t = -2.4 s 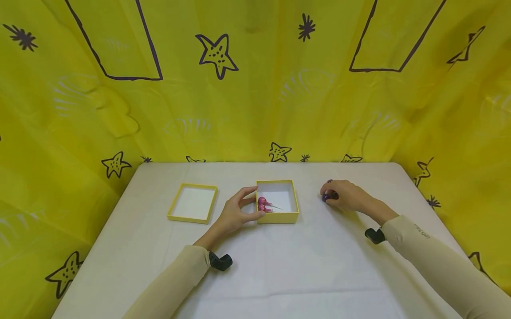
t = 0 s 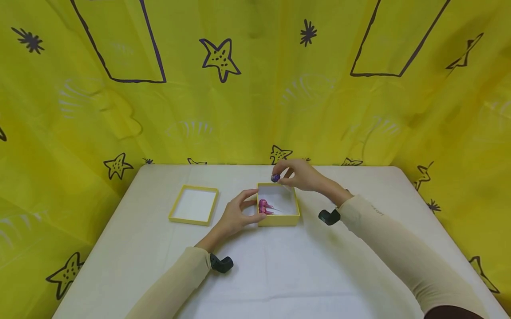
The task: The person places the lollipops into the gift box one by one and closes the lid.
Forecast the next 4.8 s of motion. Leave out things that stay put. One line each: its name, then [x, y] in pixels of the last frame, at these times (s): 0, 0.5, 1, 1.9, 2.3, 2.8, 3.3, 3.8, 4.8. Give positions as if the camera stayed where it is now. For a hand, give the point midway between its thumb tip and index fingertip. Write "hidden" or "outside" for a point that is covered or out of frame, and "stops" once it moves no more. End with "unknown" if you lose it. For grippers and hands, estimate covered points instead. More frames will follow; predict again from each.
purple lollipop: [275, 178] [270, 188] [266, 193] [262, 195] stops
right hand: [279, 180] [273, 190] [270, 195] [265, 195] [265, 196] [265, 196] [266, 196] [278, 192] [323, 182]

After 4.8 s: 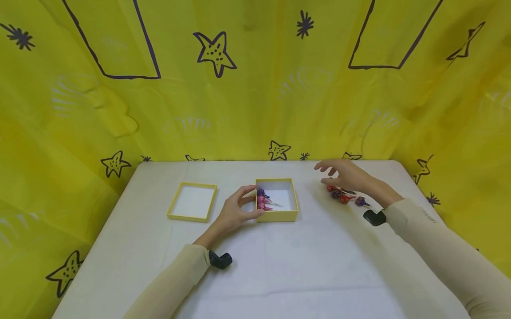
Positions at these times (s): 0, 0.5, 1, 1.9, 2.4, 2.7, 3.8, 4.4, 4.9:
purple lollipop: [345, 188] [345, 188] [345, 188] [344, 188] [344, 188] [344, 188] [345, 176] [330, 166] [314, 163]
right hand: [322, 177] [338, 180] [346, 185] [347, 190] [347, 190] [347, 190] [348, 179] [333, 169] [318, 164]

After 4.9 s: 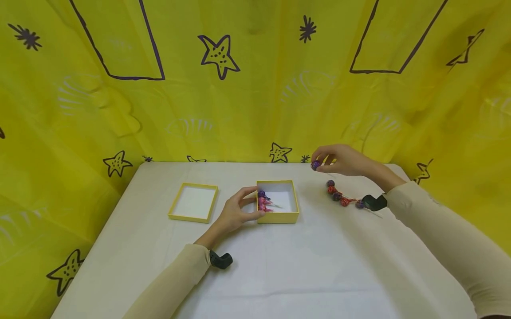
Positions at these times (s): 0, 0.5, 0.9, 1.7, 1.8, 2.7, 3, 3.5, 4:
purple lollipop: [315, 165] [296, 167] [281, 175] [267, 197] [265, 200] [262, 205] stops
right hand: [319, 167] [299, 168] [284, 178] [270, 200] [269, 202] [267, 209] [267, 210] [267, 209] [272, 202]

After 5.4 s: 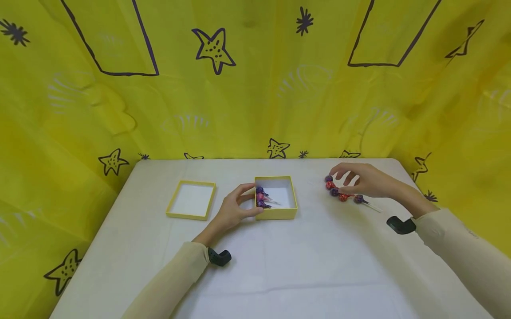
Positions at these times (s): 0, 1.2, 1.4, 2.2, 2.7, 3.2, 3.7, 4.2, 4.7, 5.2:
purple lollipop: [359, 198] [359, 198] [359, 199] [359, 199] [361, 199] [361, 194] [349, 179] [335, 170] [318, 164] [296, 165]
right hand: [339, 185] [364, 202] [363, 202] [363, 201] [364, 202] [366, 197] [354, 183] [339, 173] [323, 167] [301, 168]

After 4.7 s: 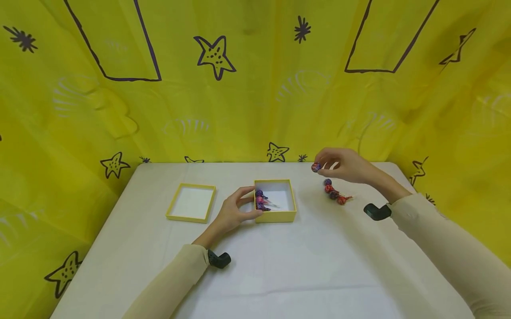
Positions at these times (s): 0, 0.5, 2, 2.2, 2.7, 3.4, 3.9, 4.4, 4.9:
purple lollipop: [316, 167] [295, 168] [261, 196] [260, 197] stops
right hand: [321, 170] [299, 171] [266, 198] [265, 199] [265, 199] [265, 200] [265, 200] [267, 200] [279, 186]

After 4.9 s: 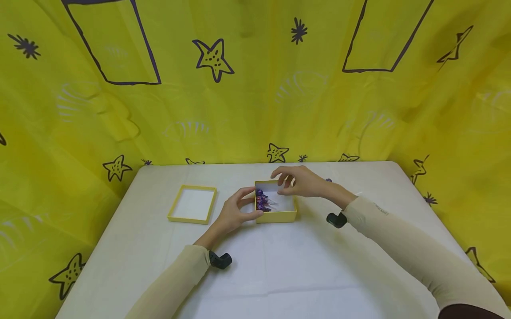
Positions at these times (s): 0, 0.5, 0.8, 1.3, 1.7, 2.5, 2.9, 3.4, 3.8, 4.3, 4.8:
red lollipop: [342, 200] [342, 200] [342, 200] [342, 200] [342, 200] [343, 200] [343, 200] [343, 199] [342, 197] [335, 180] [312, 169]
right hand: [279, 186] [301, 180] [313, 182] [338, 190] [345, 200] [347, 203] [347, 203] [347, 202] [347, 200] [339, 183] [317, 171]

